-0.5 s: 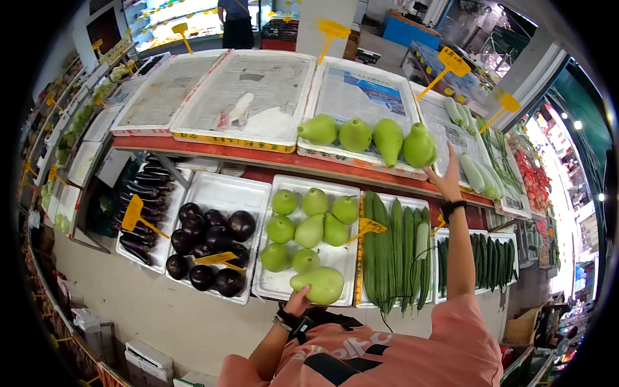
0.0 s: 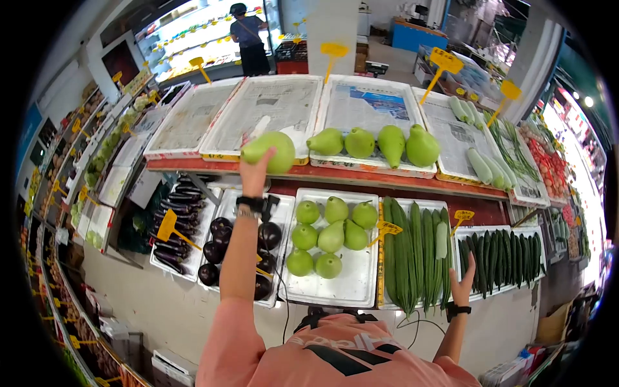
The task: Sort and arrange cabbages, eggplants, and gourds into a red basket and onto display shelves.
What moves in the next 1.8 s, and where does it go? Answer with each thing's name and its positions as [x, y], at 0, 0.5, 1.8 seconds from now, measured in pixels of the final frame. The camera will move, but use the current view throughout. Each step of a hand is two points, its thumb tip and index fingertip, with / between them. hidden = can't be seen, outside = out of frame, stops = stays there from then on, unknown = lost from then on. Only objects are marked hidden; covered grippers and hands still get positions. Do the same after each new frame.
pale green pear-shaped gourd: [271, 152] [293, 134] [290, 130]
left hand: [272, 151]/[262, 142] [291, 126]/[280, 118] [292, 128]/[279, 114]
right hand: [453, 271]/[472, 254] [451, 326]/[470, 317] [411, 339]/[427, 330]

